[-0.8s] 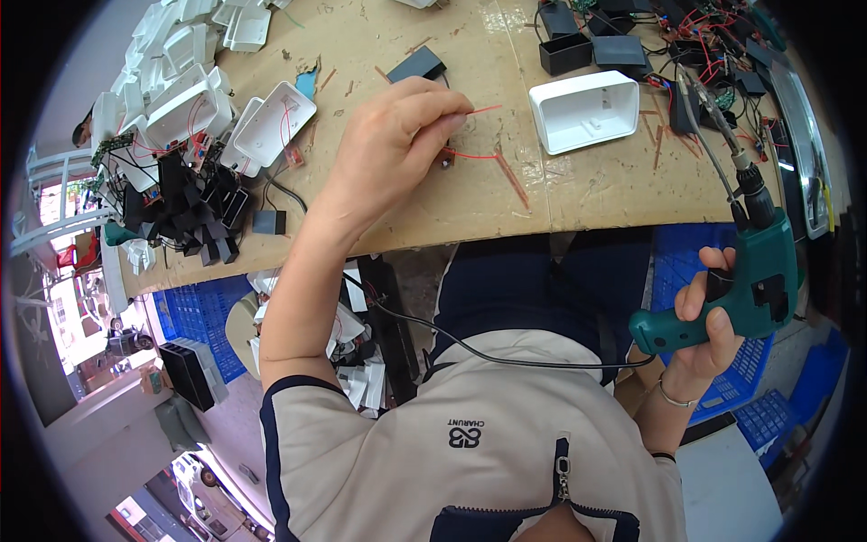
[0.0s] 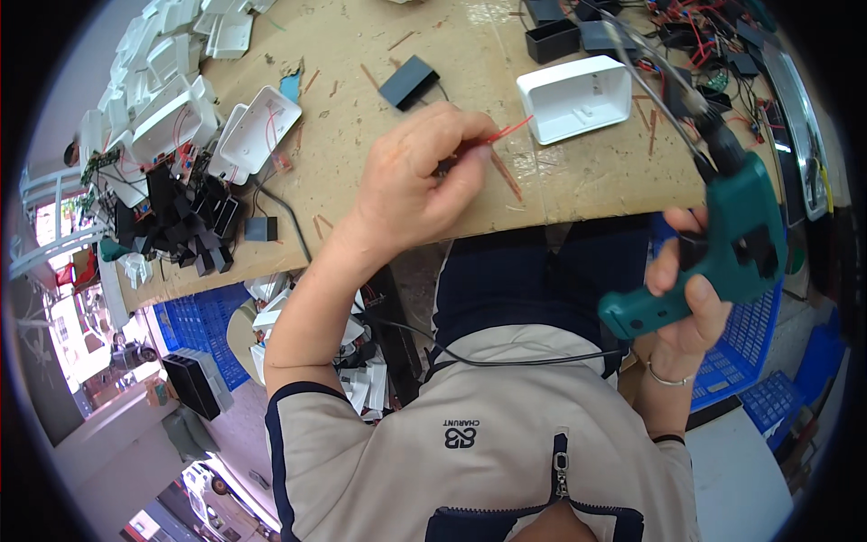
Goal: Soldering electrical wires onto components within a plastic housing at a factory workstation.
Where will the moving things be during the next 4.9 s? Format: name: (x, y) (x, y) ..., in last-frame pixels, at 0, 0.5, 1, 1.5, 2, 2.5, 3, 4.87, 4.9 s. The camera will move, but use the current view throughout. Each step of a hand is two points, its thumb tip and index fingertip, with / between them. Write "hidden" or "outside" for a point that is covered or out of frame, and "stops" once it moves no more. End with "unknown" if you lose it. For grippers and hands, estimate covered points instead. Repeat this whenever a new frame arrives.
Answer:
teal soldering gun: (734, 230) (691, 167) (723, 222) (732, 193) (724, 158) (702, 162) (721, 180) (690, 280) (690, 278)
black box component with red wires: (409, 84) (447, 120) (470, 135) (465, 135) (466, 135) (467, 135) (461, 123) stops
left hand: (476, 151)/(491, 135) (555, 180)/(561, 170) (579, 200)/(575, 197) (570, 203)/(568, 203) (515, 134)/(520, 125) (573, 176)/(578, 163) (569, 154)/(576, 145) (576, 101)/(574, 101) (576, 101)/(574, 101)
right hand: (697, 280)/(696, 198) (657, 214)/(644, 138) (634, 206)/(672, 143) (627, 217)/(674, 149) (690, 194)/(684, 116) (678, 195)/(660, 130) (689, 214)/(679, 142) (634, 319)/(663, 261) (634, 316)/(663, 259)

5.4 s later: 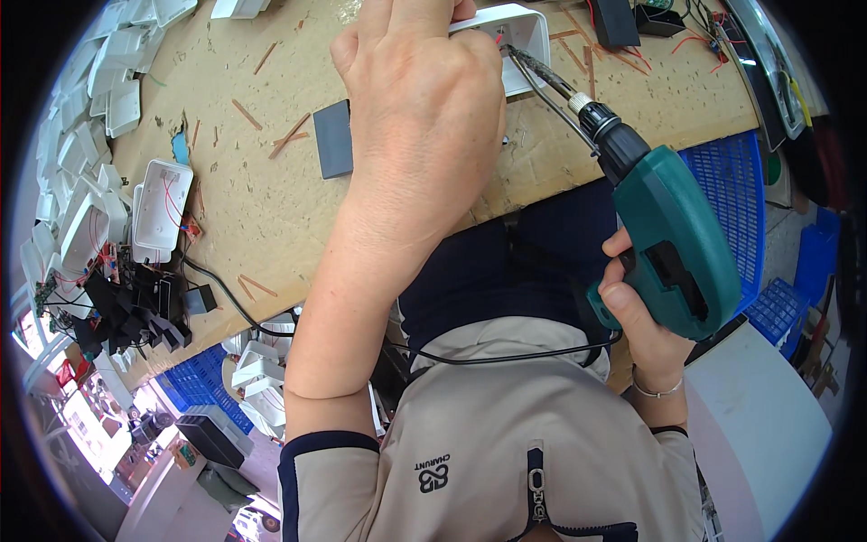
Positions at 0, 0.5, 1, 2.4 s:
teal soldering gun: (669, 230) (669, 225) (670, 225) (708, 276)
left hand: (482, 58)/(477, 59) (504, 30)/(496, 35) (484, 45)/(479, 50) (491, 31)/(483, 33)
right hand: (606, 286)/(630, 224) (607, 288)/(626, 249) (607, 289)/(636, 216) (636, 328)/(673, 233)

